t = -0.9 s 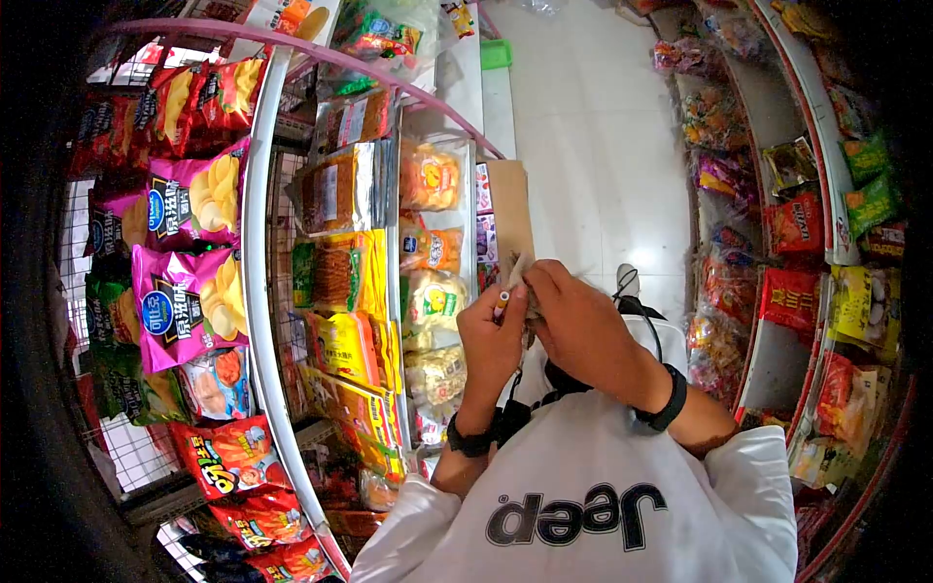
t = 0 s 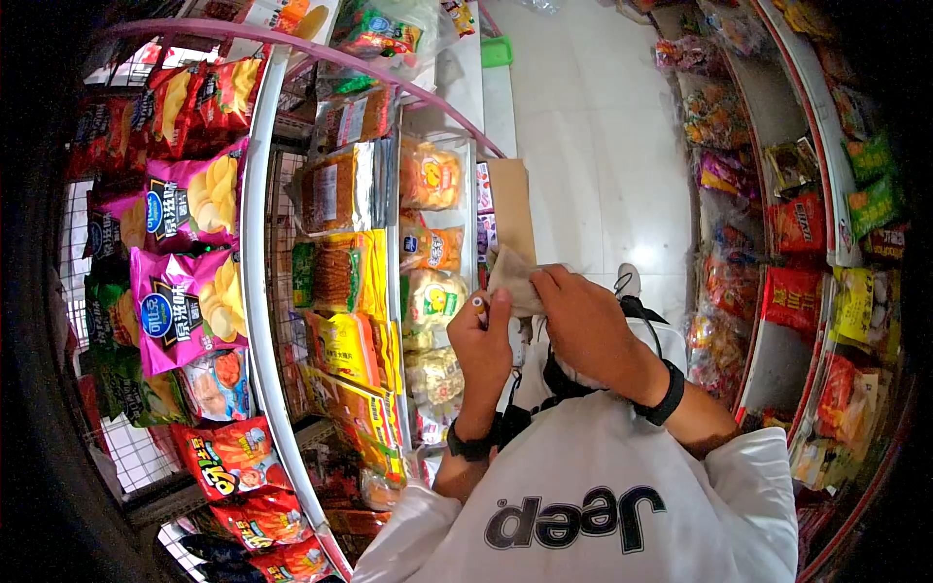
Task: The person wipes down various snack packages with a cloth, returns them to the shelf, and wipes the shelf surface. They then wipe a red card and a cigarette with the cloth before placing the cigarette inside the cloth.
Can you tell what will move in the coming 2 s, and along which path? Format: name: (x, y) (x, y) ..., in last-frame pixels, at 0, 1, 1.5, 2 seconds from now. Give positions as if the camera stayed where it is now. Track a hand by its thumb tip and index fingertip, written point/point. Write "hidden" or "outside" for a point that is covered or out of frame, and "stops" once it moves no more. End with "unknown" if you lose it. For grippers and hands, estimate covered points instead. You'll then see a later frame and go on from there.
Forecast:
beige cloth: (515, 280) (496, 267) (492, 286) (499, 287)
cigarette: (480, 309) (480, 296) (468, 298) (466, 292)
left hand: (499, 290)/(500, 318) (491, 283)/(496, 302) (480, 282)/(487, 301) (484, 285)/(497, 311)
right hand: (559, 315)/(543, 283) (514, 314)/(497, 262) (524, 311)/(500, 270) (541, 299)/(521, 277)

